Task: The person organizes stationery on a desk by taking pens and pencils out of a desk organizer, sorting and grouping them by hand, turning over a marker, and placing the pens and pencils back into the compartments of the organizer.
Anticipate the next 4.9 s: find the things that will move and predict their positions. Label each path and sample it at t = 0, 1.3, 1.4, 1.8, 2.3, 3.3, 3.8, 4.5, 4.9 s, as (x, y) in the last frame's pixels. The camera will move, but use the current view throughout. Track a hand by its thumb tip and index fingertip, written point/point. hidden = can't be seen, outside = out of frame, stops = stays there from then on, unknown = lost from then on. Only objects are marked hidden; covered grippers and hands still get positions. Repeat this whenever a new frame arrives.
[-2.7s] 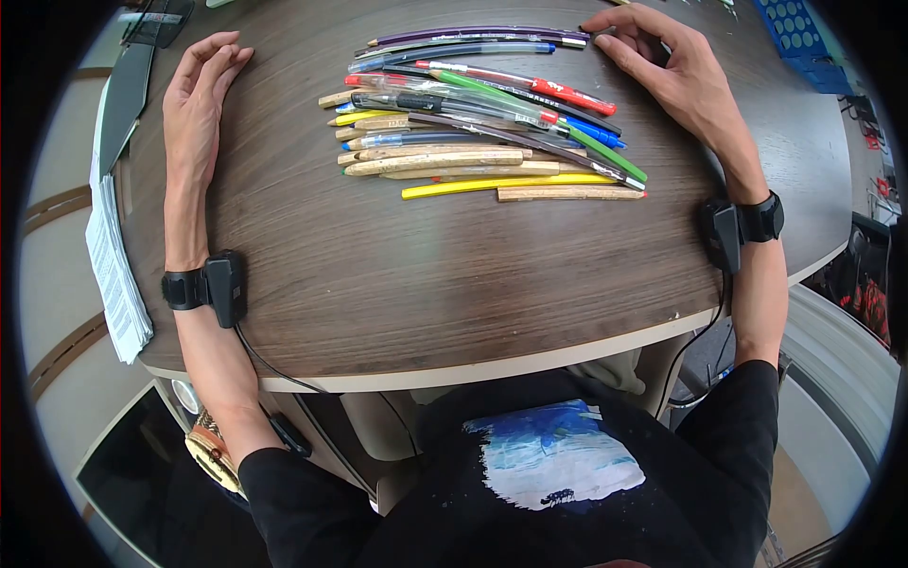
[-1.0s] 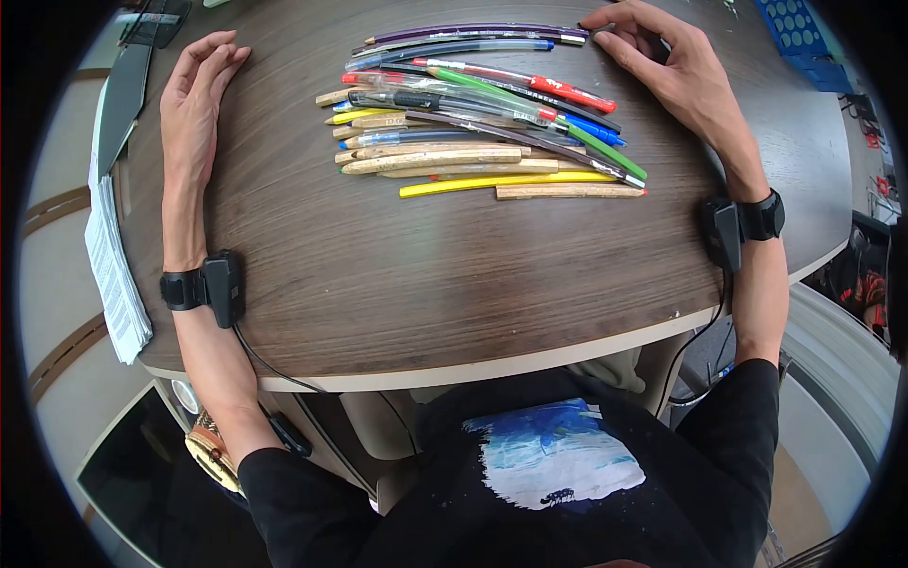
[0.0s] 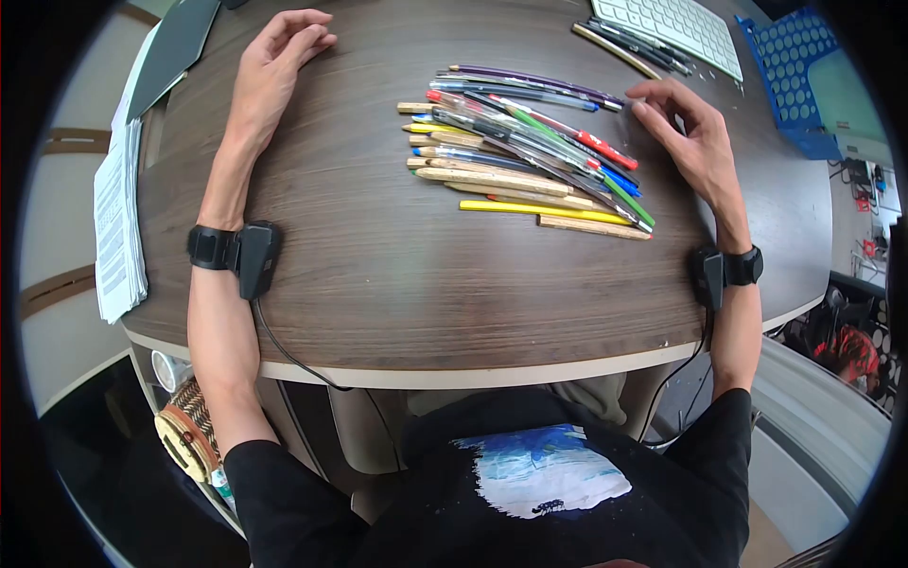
green pencil: (585, 156) (592, 108) (595, 108) (602, 108) (610, 89) stops
pen with bright blue cap: (579, 153) (579, 153) (564, 118) (576, 120) (579, 108) (582, 112) (602, 115) (585, 108) (585, 108)
red-capped pen: (567, 129) (567, 129) (567, 129) (567, 103) (570, 93) stops
clear pen with black grip: (511, 138) (511, 138) (511, 138) (511, 138) (511, 138) (532, 118) (542, 108) (549, 115) (549, 115)
dark brown pencil: (570, 180) (570, 180) (570, 180) (570, 180) (570, 137) (587, 133) (599, 127) (602, 137) (602, 137)
right hand: (636, 110)/(632, 98) (611, 140)/(610, 115) (617, 134)/(614, 113) (606, 155)/(603, 113) (619, 136)/(621, 105) (607, 146)/(603, 119) (620, 136)/(620, 112) (659, 92)/(657, 72) (658, 89)/(658, 78)

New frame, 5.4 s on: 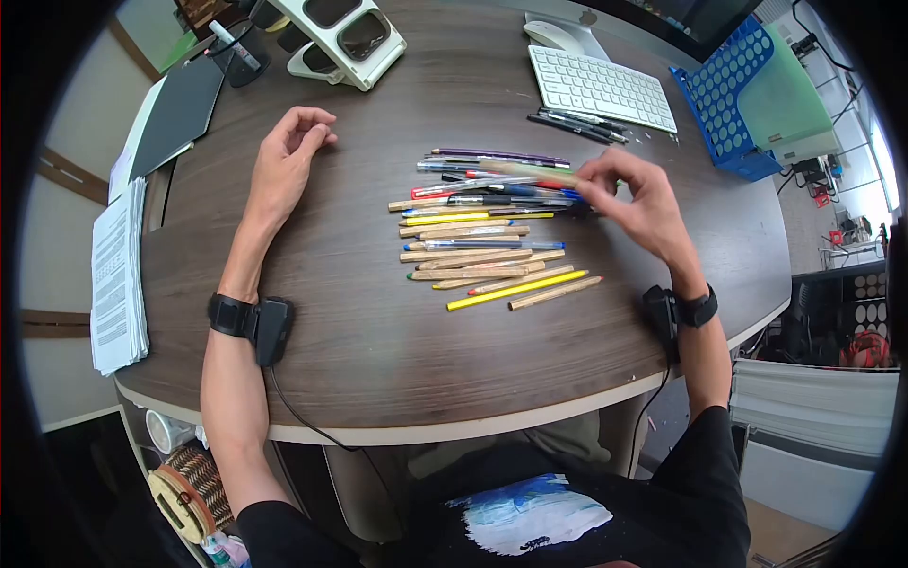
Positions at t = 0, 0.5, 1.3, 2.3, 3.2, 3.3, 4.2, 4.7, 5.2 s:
thick wooden pencil: (531, 170) (507, 341) (503, 316) stops
red-tipped wooden pencil: (556, 293) (556, 293) (557, 288) (526, 303) stops
pen with bright blue cap: (528, 190) (528, 190) (528, 190) (528, 190) (541, 207) (548, 185) (559, 148) stops
red-capped pen: (522, 179) (522, 179) (522, 179) (522, 179) (522, 179) (522, 179) (526, 165) (493, 178) (493, 178)
clear pen with red ends: (480, 183) (480, 183) (480, 183) (480, 183) (480, 183) (480, 183) (480, 183) (480, 183) (499, 198)
right hand: (582, 189)/(581, 182) (555, 339)/(556, 328) (582, 296)/(577, 268) (587, 261)/(582, 243) (588, 227)/(582, 207) (596, 217)/(592, 199) (588, 189)/(585, 174) (542, 209)/(538, 193) (558, 230)/(555, 212)

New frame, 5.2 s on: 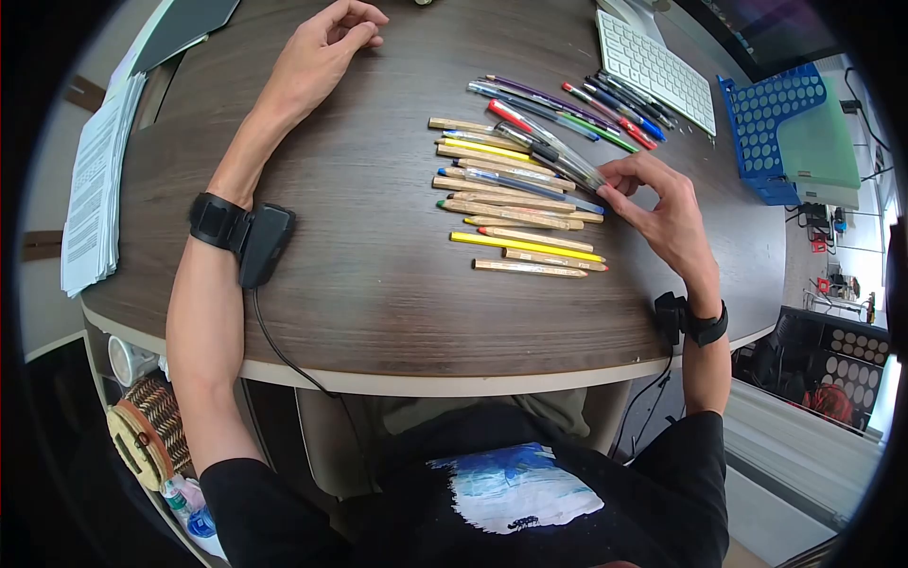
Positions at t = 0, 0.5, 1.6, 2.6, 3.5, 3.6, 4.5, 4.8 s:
clear pen with red ends: (550, 143) (550, 146) (598, 64) stops
translucent blue ballpoint pen: (533, 108) (533, 108) (533, 108) (540, 110) hidden hidden (609, 92) (609, 92)
translucent blue ballpoint pen: (536, 189) (536, 189) (536, 189) (536, 189) (533, 192) (533, 194) (619, 86) (614, 84)
right hand: (606, 191)/(606, 173) (602, 202)/(599, 180) (583, 140)/(585, 124) (592, 145)/(594, 133) (587, 215)/(590, 199) (586, 217)/(590, 198) (649, 128)/(650, 117) (632, 150)/(630, 137)

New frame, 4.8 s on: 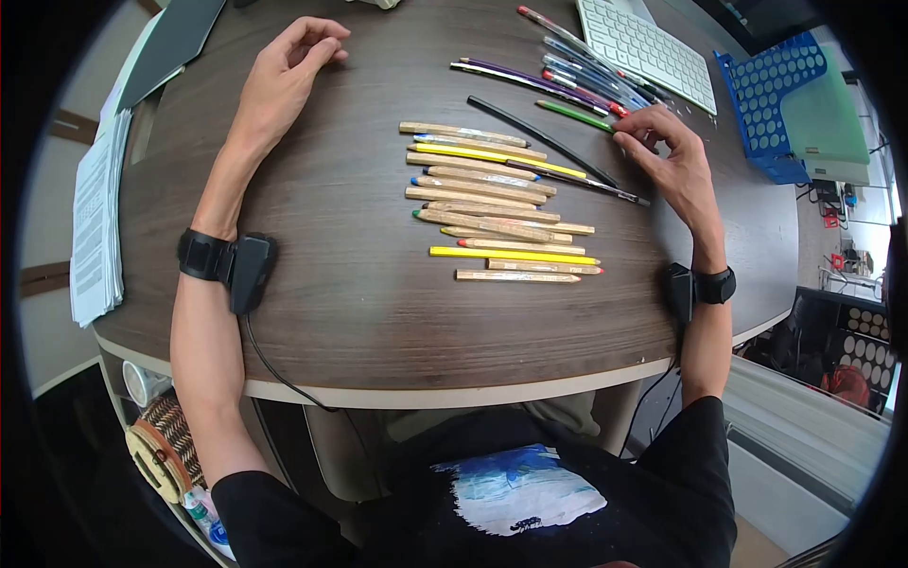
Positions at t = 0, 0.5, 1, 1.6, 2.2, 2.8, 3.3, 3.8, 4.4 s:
green pencil: (592, 121) (566, 146) (560, 156) (556, 160) (559, 163) (578, 177) stops
pair of dark purple pencils: (532, 82) (532, 82) (532, 82) (532, 82) (532, 82) (532, 82) (541, 85) (549, 91) (598, 143)
black pencil: (546, 139) (546, 139) (536, 152) (538, 157) (544, 168) stops
dark brown pencil: (582, 180) (582, 180) (569, 182) (574, 167) (601, 175) (588, 190) stops
right hand: (623, 138)/(619, 124) (594, 157)/(588, 144) (575, 191)/(566, 156) (581, 184)/(572, 157) (600, 185)/(587, 164) (633, 141)/(628, 122) (625, 144)/(621, 118) (623, 138)/(628, 122) (649, 194)/(635, 152)

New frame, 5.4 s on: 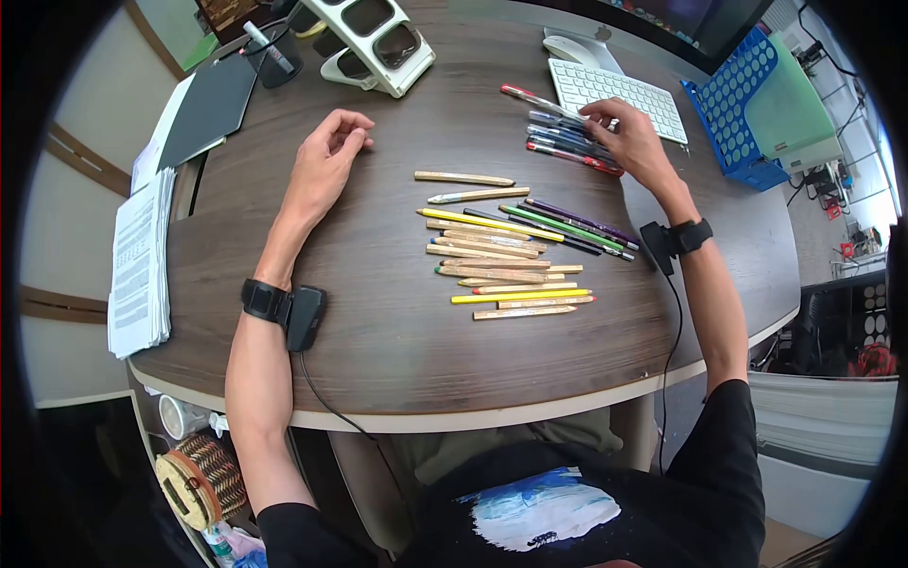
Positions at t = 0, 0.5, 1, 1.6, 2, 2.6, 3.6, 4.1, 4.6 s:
clear pen with red ends: (548, 105) (591, 132) hidden hidden hidden hidden hidden hidden hidden
bunch of pens: hidden hidden (582, 146) (645, 99) (632, 125) (605, 93) outside outside outside
right hand: (590, 125)/(585, 115) (596, 158)/(605, 126) (596, 175)/(590, 135) (617, 106)/(621, 103) (607, 116)/(617, 112) (578, 91)/(589, 102) outside outside outside

